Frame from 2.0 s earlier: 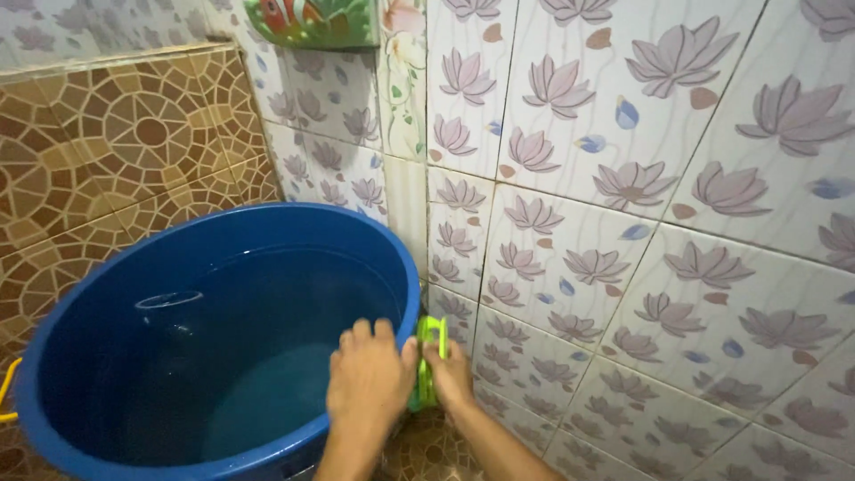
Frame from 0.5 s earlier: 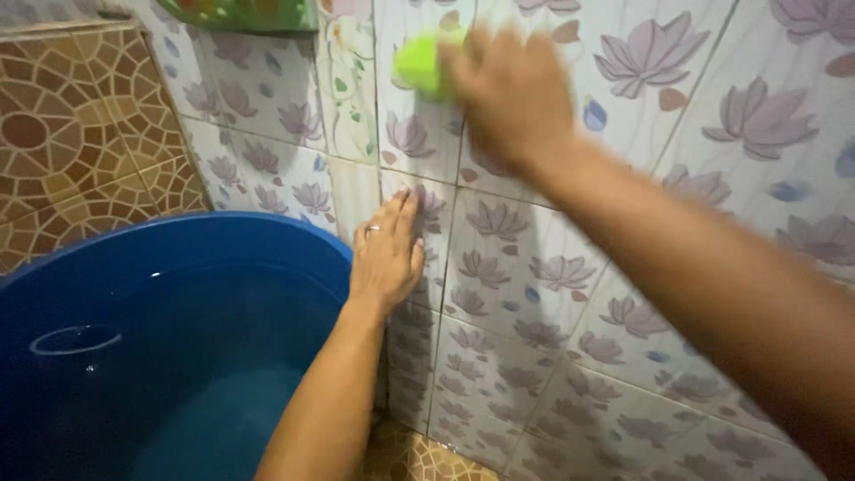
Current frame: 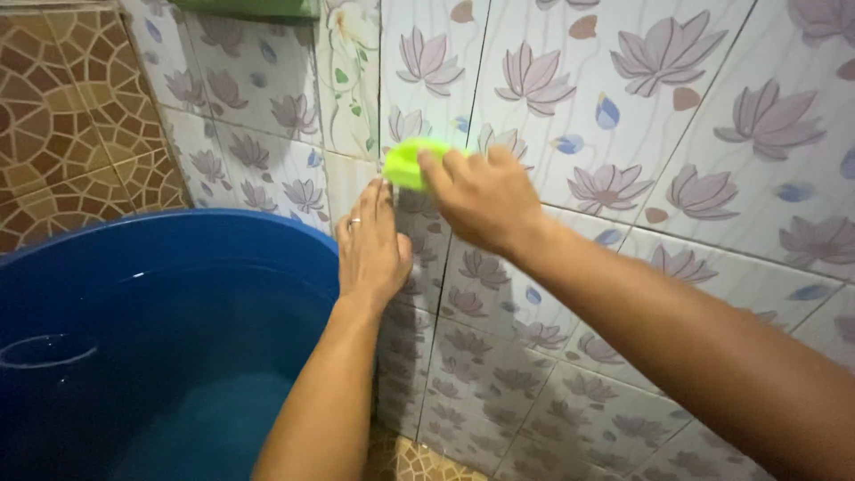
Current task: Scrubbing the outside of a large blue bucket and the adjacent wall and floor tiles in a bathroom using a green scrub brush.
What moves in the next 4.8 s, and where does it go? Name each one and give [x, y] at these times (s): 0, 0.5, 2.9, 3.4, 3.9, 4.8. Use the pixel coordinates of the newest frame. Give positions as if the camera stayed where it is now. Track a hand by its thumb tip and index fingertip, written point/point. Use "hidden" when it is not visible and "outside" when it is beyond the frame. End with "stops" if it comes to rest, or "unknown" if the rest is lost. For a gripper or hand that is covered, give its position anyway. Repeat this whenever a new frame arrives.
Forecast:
green scrub brush: [434, 164] hidden hidden [423, 188] outside hidden
left hand: [401, 240]/[388, 193] [397, 236]/[383, 186] [381, 221]/[374, 196] [390, 233]/[388, 211] [389, 234]/[390, 209] [401, 243]/[397, 201]

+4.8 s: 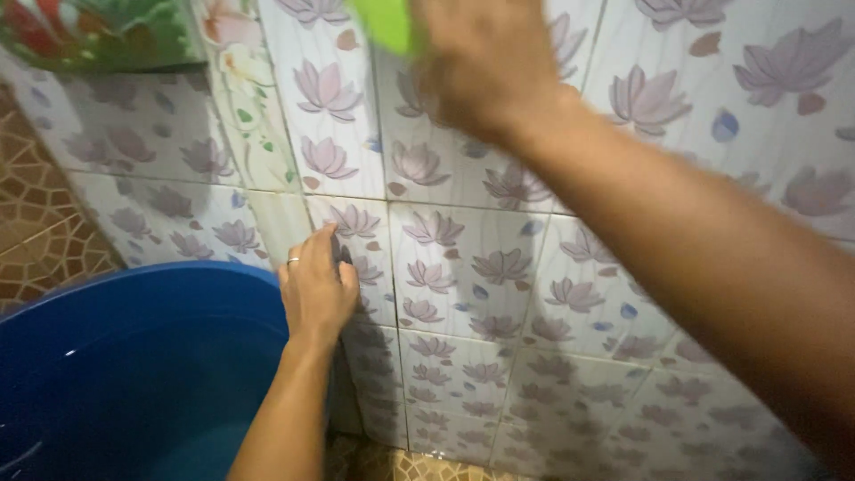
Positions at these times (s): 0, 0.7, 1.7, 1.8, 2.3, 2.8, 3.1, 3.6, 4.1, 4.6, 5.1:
green scrub brush: hidden outside [505, 33] [504, 38] [467, 311] [492, 46] [450, 192] [453, 318] [376, 138] [398, 338] [308, 128]
left hand: [345, 265]/[332, 225] [360, 274]/[352, 223] [356, 267]/[350, 219] [355, 267]/[350, 220] [362, 274]/[360, 226] [357, 269]/[351, 226] [353, 267]/[345, 225] [351, 268]/[345, 225] [321, 267]/[317, 226] [310, 270]/[300, 223] [280, 261]/[262, 222]

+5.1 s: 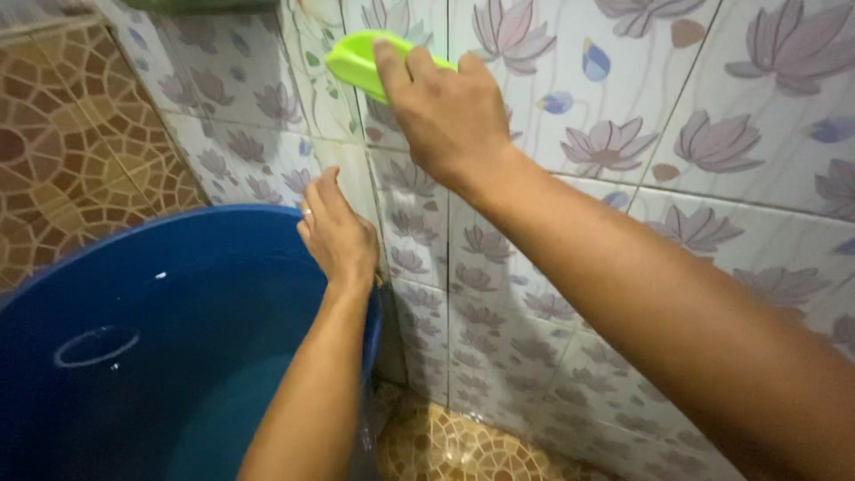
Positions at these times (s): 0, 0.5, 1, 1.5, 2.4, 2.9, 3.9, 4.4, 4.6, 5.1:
green scrub brush: [385, 68] [440, 252] outside [475, 160] outside [485, 175] [456, 103] [474, 42] outside outside
left hand: [344, 208]/[330, 167] [363, 212]/[360, 174] [370, 219]/[377, 172] [377, 216]/[374, 176] [379, 223]/[372, 180] [378, 222]/[370, 181] [391, 217]/[386, 219] [393, 219]/[388, 218] [395, 219]/[388, 220] [387, 218]/[377, 189]
right hand: [416, 108]/[384, 54] [451, 263]/[424, 238] outside [491, 177]/[474, 150] outside [512, 180]/[476, 157] [462, 120]/[449, 80] [488, 55]/[477, 17] outside [494, 36]/outside

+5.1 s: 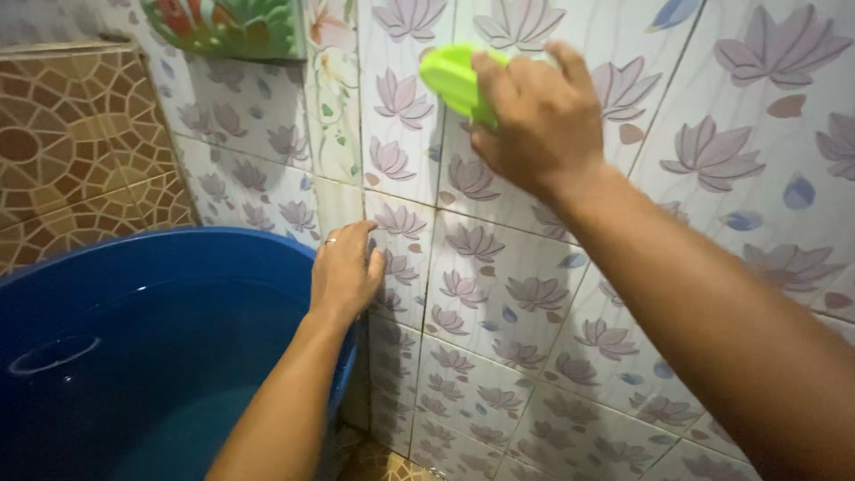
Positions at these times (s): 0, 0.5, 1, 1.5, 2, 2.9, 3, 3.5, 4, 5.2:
green scrub brush: [474, 83] [432, 208] [420, 226] [489, 12] [410, 157] [358, 1] [312, 95] [387, 40] outside [306, 246]
left hand: [379, 251]/[372, 225] [366, 253]/[367, 222] [363, 258]/[373, 224] [358, 264]/[372, 226] [361, 264]/[367, 225] [355, 272]/[348, 253] [351, 274]/[346, 257] [354, 270]/[347, 265] [354, 267]/[346, 273] [125, 340]/[109, 320]
right hand: [485, 114]/[486, 64] [442, 218]/[431, 193] [442, 236]/[420, 212] [491, 43]/[504, 12] [434, 170]/[417, 145] [368, 34]/[363, 3] [345, 107]/[319, 78] unknown

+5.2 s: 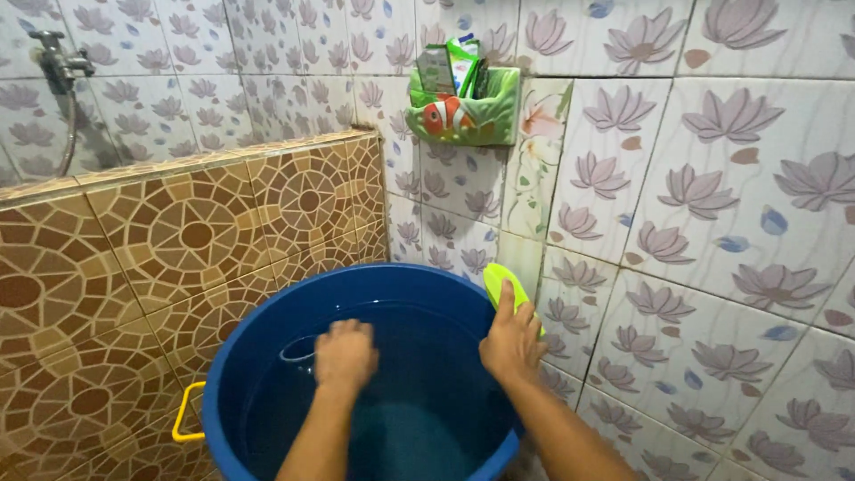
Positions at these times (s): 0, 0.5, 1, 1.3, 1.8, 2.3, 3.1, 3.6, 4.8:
green scrub brush: [510, 297] [496, 303] [527, 309] [527, 316] [529, 320] [529, 316] [525, 313] hidden [567, 181]
clear plastic cup: [302, 357] [307, 361] [355, 348] [378, 389] [388, 379] [405, 339] [494, 92] hidden [450, 357]
left hand: [374, 353]/[362, 336] [327, 371]/[324, 360] [362, 340]/[361, 330] [382, 344]/[384, 347] [398, 350]/[385, 360] [431, 314]/[392, 292] [579, 158]/[591, 91] [568, 163]/[599, 103] [460, 367]/[453, 323]
right hand: [492, 341]/[509, 281] [495, 336]/[494, 295] [507, 355]/[535, 297] [506, 360]/[530, 302] [505, 366]/[534, 308] [503, 362]/[531, 303] [499, 355]/[526, 300] [500, 343]/[517, 316] [585, 202]/[567, 179]

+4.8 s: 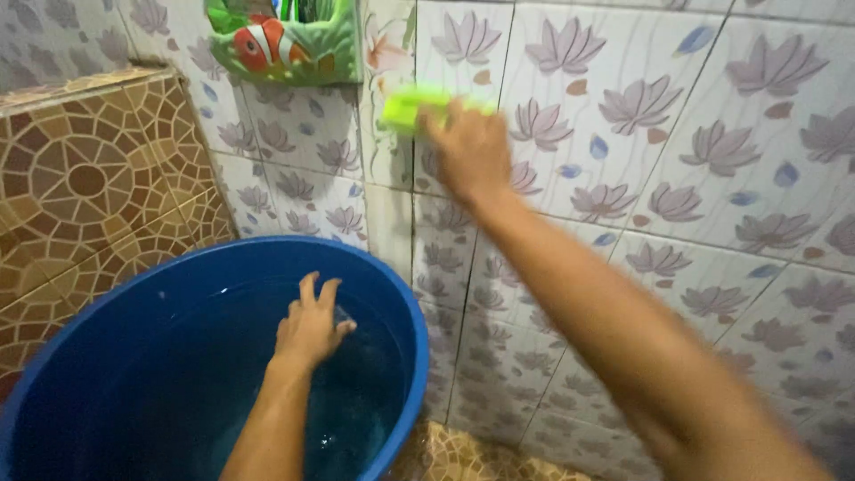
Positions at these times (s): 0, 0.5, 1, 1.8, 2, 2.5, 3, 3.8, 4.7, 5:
green scrub brush: [430, 111] [515, 138] [587, 15] [545, 137] [632, 5] [534, 220] [677, 19] outside [575, 185] outside
clear plastic cup: [337, 325] [347, 339] [359, 344] stops
left hand: [352, 325]/[336, 281] [359, 331]/[351, 286] [475, 311]/[470, 297] [464, 307]/[465, 278] [460, 305]/[461, 274] [470, 282]/[472, 249] [489, 255]/[492, 210] [500, 107]/[532, 42] [497, 95]/[526, 49] [483, 114]/[511, 69]
right hand: [452, 134]/[430, 109] [525, 153]/[520, 131] [614, 43]/[604, 2] [553, 156]/[538, 136] [622, 39]/[642, 5] [543, 224]/[529, 209] [672, 68]/[697, 19] [685, 33]/outside [587, 197]/[573, 175] [627, 31]/outside

